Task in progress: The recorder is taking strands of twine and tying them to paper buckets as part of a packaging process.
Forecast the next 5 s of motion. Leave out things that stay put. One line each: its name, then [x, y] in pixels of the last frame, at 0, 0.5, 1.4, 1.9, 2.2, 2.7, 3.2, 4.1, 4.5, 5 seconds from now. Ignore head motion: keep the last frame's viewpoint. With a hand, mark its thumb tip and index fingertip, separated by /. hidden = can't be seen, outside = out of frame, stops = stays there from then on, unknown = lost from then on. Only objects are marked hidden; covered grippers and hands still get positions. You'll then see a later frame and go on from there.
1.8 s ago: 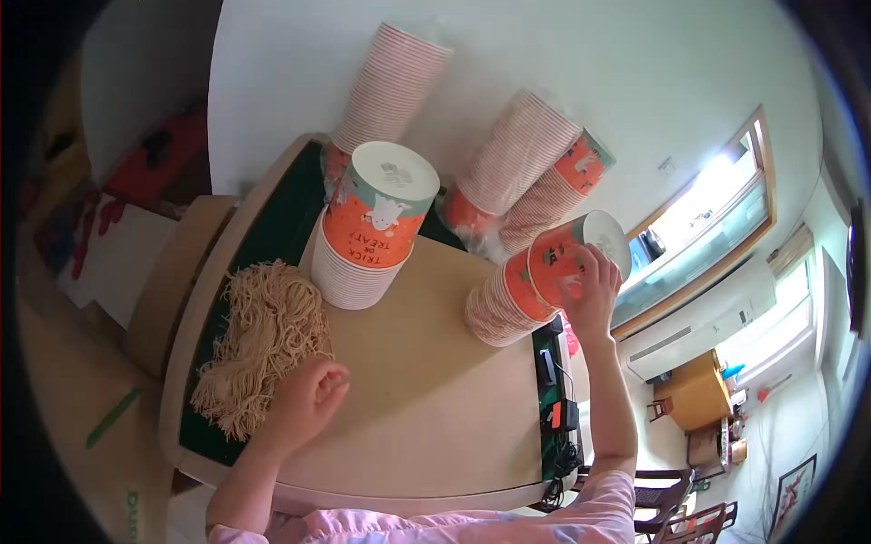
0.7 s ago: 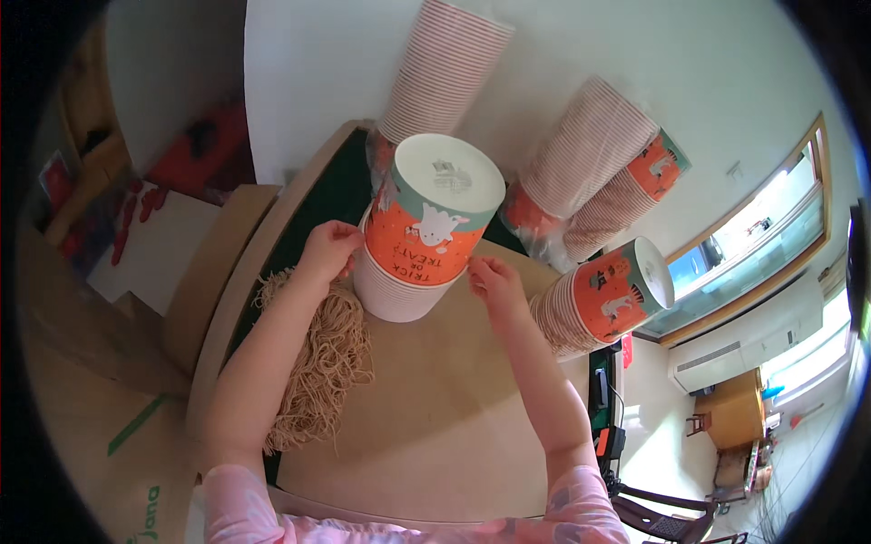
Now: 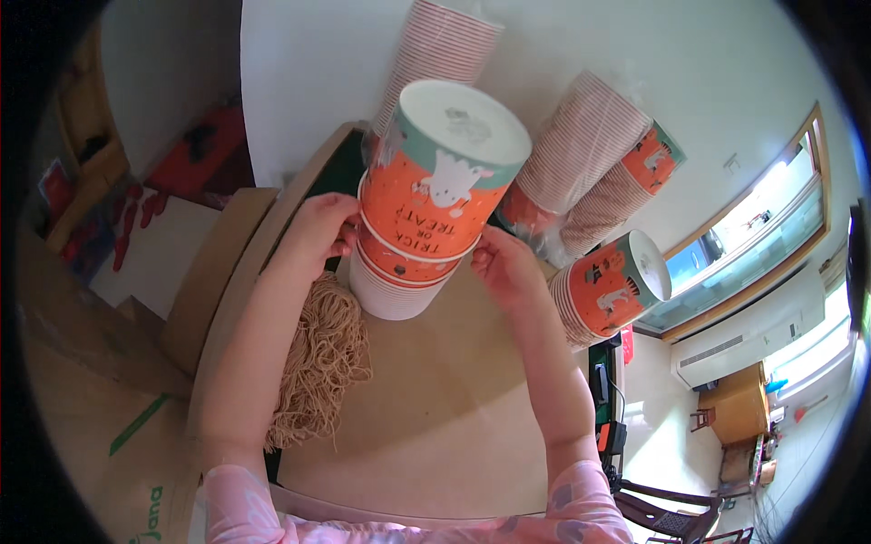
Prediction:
orange paper bucket: [442, 174] [483, 103] [431, 451] [431, 451] [431, 451] [431, 451] [431, 451] [436, 443] [433, 436] [431, 438]
strand of twine: hidden hidden hidden hidden [269, 344] [321, 520] [416, 526] [432, 513] [418, 517] [420, 518]
left hand: [356, 205]/[356, 215] [372, 158]/[380, 168] [287, 422]/[286, 418] [274, 359]/[270, 355] [257, 313]/[255, 314] [306, 508]/[305, 511] [383, 541]/[382, 542] [425, 505]/[442, 497] [429, 470]/[438, 461] [421, 479]/[430, 469]
right hand: [486, 227]/[478, 231] [539, 185]/[533, 185] outside unknown

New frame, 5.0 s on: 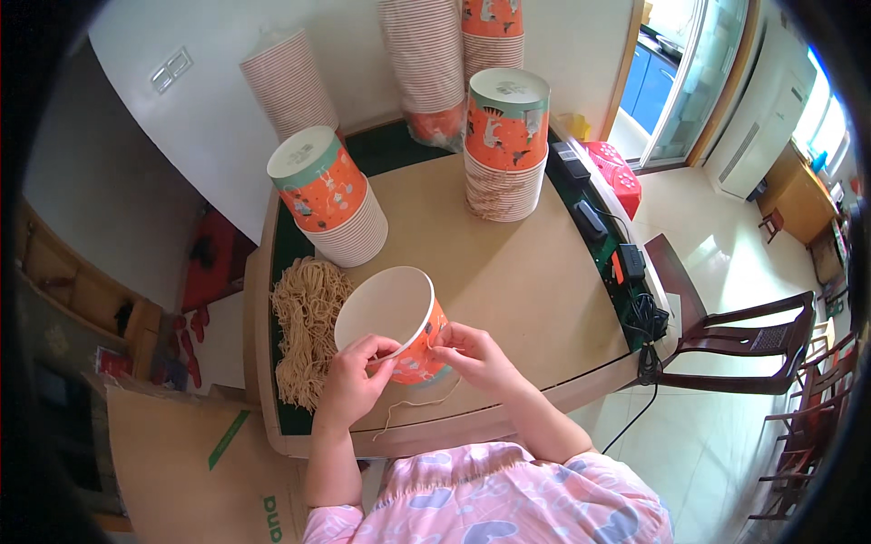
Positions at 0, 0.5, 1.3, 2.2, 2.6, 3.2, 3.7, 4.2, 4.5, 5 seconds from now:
orange paper bucket: [393, 325] [393, 327] [393, 328] [380, 347] stops
strand of twine: [419, 403] [418, 403] [432, 400] [424, 365] [429, 353] [427, 336] [413, 357] [417, 357] stops
left hand: [393, 360]/[394, 348] [394, 367]/[397, 357] [417, 384]/[421, 372] [429, 342]/[424, 342] [436, 346]/[428, 335] [424, 323]/[432, 309] [442, 320]/[444, 326] [444, 310]/[449, 315] [450, 312]/[453, 319] [458, 321]/[463, 324]
right hand: [433, 349]/[434, 351] [433, 357]/[434, 359] [444, 355]/[444, 356] [461, 350]/[458, 331] [442, 348]/[435, 322] [448, 329]/[441, 317] [445, 331]/[440, 324] [450, 323]/[444, 316] [454, 326]/[447, 318] [456, 324]/[453, 317]

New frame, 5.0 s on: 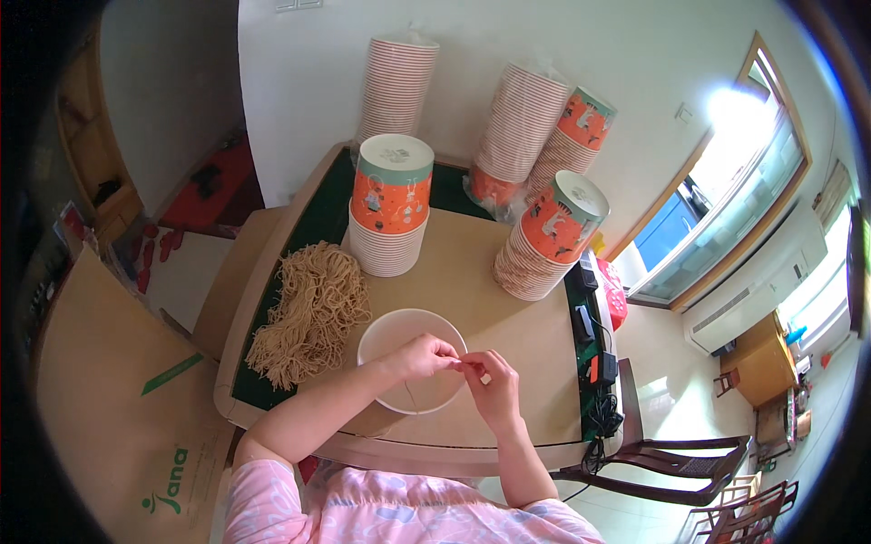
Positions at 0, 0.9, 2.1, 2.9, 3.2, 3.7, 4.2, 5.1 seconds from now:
strand of twine: [410, 385] [410, 386] [433, 376] [433, 383] [441, 374] [462, 373] stops
left hand: [458, 362]/[459, 367] [458, 361]/[458, 370] [459, 352]/[449, 364] [464, 355]/[460, 365] [465, 362]/[465, 368] [462, 380]/[457, 377] [460, 384]/[460, 381] [459, 373]/[457, 370]
right hand: [465, 364]/[464, 357] [474, 371]/[474, 363] [450, 372]/[451, 368] [459, 373]/[464, 371] [464, 372]/[475, 371] [474, 369]/[488, 368] [473, 371]/[484, 365] [466, 376]/[483, 361]

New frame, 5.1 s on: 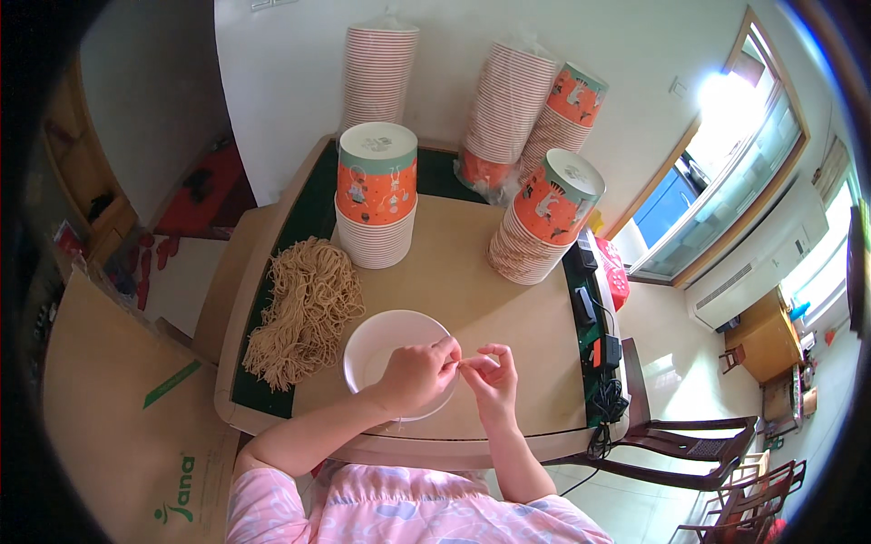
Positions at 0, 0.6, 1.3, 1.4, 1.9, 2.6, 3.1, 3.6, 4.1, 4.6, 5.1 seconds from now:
strand of twine: [456, 366] [458, 366] [458, 367] [456, 368] [450, 368] [450, 366] [446, 369] [439, 368] stops
left hand: [455, 366]/[453, 362] [457, 368]/[455, 365] [456, 374]/[456, 368] [452, 373]/[450, 367] [452, 376]/[446, 369] [450, 371]/[446, 370] [444, 372]/[441, 371] [437, 371]/[435, 370] stops
right hand: [463, 367]/[481, 351] [465, 366]/[481, 349] [466, 367]/[480, 350] [462, 369]/[477, 353] [459, 369]/[473, 354] [458, 372]/[472, 356] [457, 373]/[466, 358] [452, 378]/[451, 358] [452, 373]/[451, 354] [449, 375]/[453, 356] [447, 375]/[448, 366]

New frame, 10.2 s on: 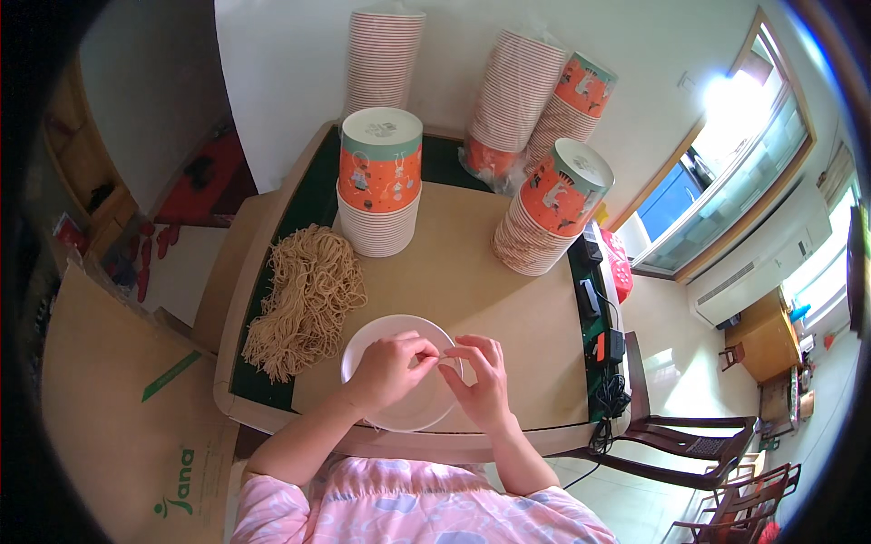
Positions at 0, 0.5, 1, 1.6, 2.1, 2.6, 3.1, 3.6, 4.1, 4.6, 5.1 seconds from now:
orange paper bucket: [401, 371] [401, 371] [432, 349] [449, 321] [454, 314] [454, 318] [454, 318] [447, 312] stops
strand of twine: [440, 359] [452, 363] [421, 322] [428, 324] [422, 321] [403, 350] [413, 355] [413, 346] [405, 306] stops
left hand: [435, 362]/[432, 360] [449, 372]/[445, 373] [400, 337]/[416, 308] [412, 373]/[430, 353] [420, 369]/[432, 348] [399, 394]/[409, 385] [414, 380]/[420, 372] [444, 357]/[446, 350] [444, 357]/[446, 349] [451, 355]/[450, 351] [452, 359]/[459, 349]
right hand: [447, 365]/[453, 356] [454, 367]/[459, 362] [466, 303]/[466, 299] [419, 409]/[419, 373] [448, 401]/[444, 385] [436, 392]/[427, 383] [481, 384]/[487, 376] [469, 378]/[469, 369] [457, 354]/[456, 352] [456, 361]/[454, 363] [454, 356]/[454, 355]

